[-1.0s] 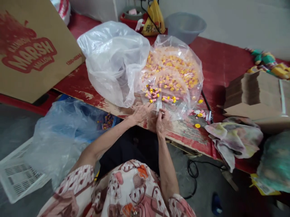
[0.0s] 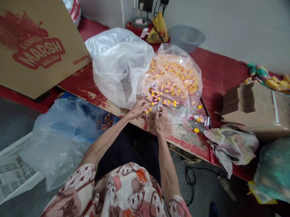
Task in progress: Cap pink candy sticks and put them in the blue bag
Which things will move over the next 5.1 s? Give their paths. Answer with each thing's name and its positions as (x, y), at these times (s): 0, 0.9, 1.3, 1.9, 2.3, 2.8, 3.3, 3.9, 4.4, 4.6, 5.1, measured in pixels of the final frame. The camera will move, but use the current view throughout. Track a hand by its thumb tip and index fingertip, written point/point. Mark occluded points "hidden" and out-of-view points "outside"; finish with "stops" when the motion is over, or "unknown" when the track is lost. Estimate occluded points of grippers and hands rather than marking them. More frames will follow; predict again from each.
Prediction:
left hand: (149, 105)/(147, 106) (157, 99)/(157, 92) (149, 108)/(152, 101) (150, 109)/(153, 104) (150, 103)/(150, 100) (149, 111)/(151, 110) (153, 100)/(158, 91) (149, 107)/(152, 102) (154, 100)/(158, 99) (149, 107)/(153, 106) (156, 96)/(158, 96)
right hand: (159, 110)/(157, 106) (169, 109)/(168, 105) (163, 110)/(163, 105) (158, 109)/(157, 107) (164, 108)/(161, 105) (159, 108)/(156, 107) (166, 107)/(163, 105) (162, 108)/(160, 107) (164, 107)/(161, 107) (162, 107)/(159, 107) (168, 108)/(166, 107)

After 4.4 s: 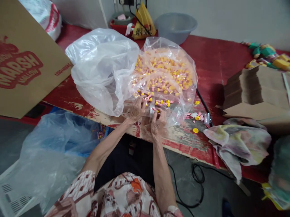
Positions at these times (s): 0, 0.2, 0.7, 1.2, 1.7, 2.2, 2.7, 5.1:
pink candy stick with yellow cap: (155, 110) (154, 112) (157, 110) (164, 110) (159, 110) (158, 110) (156, 112) hidden
left hand: (145, 103)/(149, 101) (140, 112)/(145, 110) (148, 98)/(150, 98) (156, 108)/(159, 106) (150, 104)/(150, 100) (149, 105)/(151, 98) (148, 110)/(151, 102) (142, 112)/(139, 104)
right hand: (156, 111)/(153, 110) (154, 111)/(152, 110) (160, 111)/(158, 110) (167, 112)/(166, 111) (161, 112)/(161, 110) (161, 111)/(160, 110) (158, 113)/(157, 111) unknown

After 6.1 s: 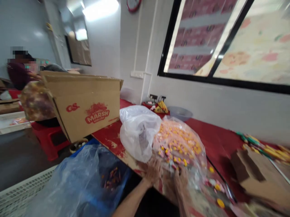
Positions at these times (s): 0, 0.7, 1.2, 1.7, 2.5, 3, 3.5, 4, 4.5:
pink candy stick with yellow cap: hidden hidden (157, 161) (161, 161) (159, 166) (153, 166) (155, 168) (154, 166) hidden
left hand: (163, 165)/(164, 160) (158, 162)/(159, 159) (158, 161)/(158, 156) (165, 161)/(163, 156) (162, 164)/(161, 162) (156, 168)/(156, 158) (158, 169)/(156, 164) (157, 168)/(154, 164) (127, 165)/(126, 164)

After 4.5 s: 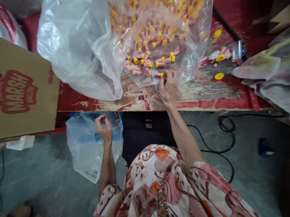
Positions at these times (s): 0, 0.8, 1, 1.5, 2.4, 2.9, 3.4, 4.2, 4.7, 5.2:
pink candy stick with yellow cap: (159, 75) (158, 76) (157, 76) (163, 73) (150, 74) hidden hidden (146, 77) stops
pink candy stick with yellow cap: (160, 64) (160, 64) (160, 64) (160, 64) (159, 64) (154, 63) (152, 70) (151, 72) stops
left hand: (106, 117)/(105, 116) (147, 79)/(144, 76) (149, 77)/(145, 75) (151, 72)/(147, 67) (155, 73)/(152, 72) (150, 70)/(147, 69) unknown
right hand: (163, 77)/(159, 71) (160, 77)/(156, 74) (160, 77)/(157, 76) (164, 74)/(163, 70) (167, 58)/(164, 57) (158, 57)/(156, 60) (155, 63)/(153, 67) (150, 64)/(150, 66) (150, 65)/(150, 70) unknown

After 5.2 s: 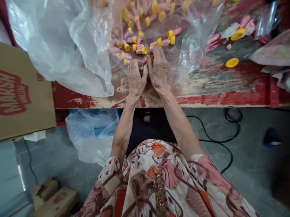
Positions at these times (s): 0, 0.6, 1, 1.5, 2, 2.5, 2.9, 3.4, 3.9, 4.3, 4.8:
pink candy stick with yellow cap: (144, 64) (144, 66) (146, 66) (146, 63) (141, 72) (170, 50) (168, 49) (152, 57) (153, 61) (143, 66) (143, 66)
left hand: (150, 62)/(143, 67) (144, 77)/(148, 70) (140, 80)/(145, 75) (128, 93)/(128, 89) (100, 118)/(98, 116) (150, 62)/(156, 53) (152, 59)/(156, 49) (133, 76)/(131, 71) (130, 74)/(129, 70) (136, 71)/(134, 70) (138, 71)/(136, 66)

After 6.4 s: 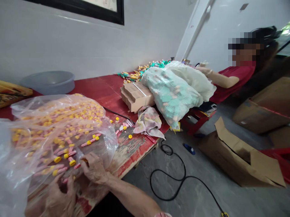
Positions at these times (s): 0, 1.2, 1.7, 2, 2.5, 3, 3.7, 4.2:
pink candy stick with yellow cap: (67, 180) (68, 181) (72, 180) (71, 179) (69, 178) (68, 179) (71, 179) (68, 186)
pink candy stick with yellow cap: (78, 166) (79, 165) (80, 161) (77, 171) (78, 167) (81, 161) (78, 166) (86, 159)
left hand: (71, 176)/(66, 167) (70, 177)/(61, 169) (70, 177)/(68, 169) unknown
right hand: (78, 162)/(78, 160) (77, 166)/(79, 166) (79, 161)/(80, 163) (73, 168)/(76, 167) (76, 163)/(79, 164) (74, 166)/(77, 164) (78, 164)/(79, 164) (83, 160)/(83, 164)

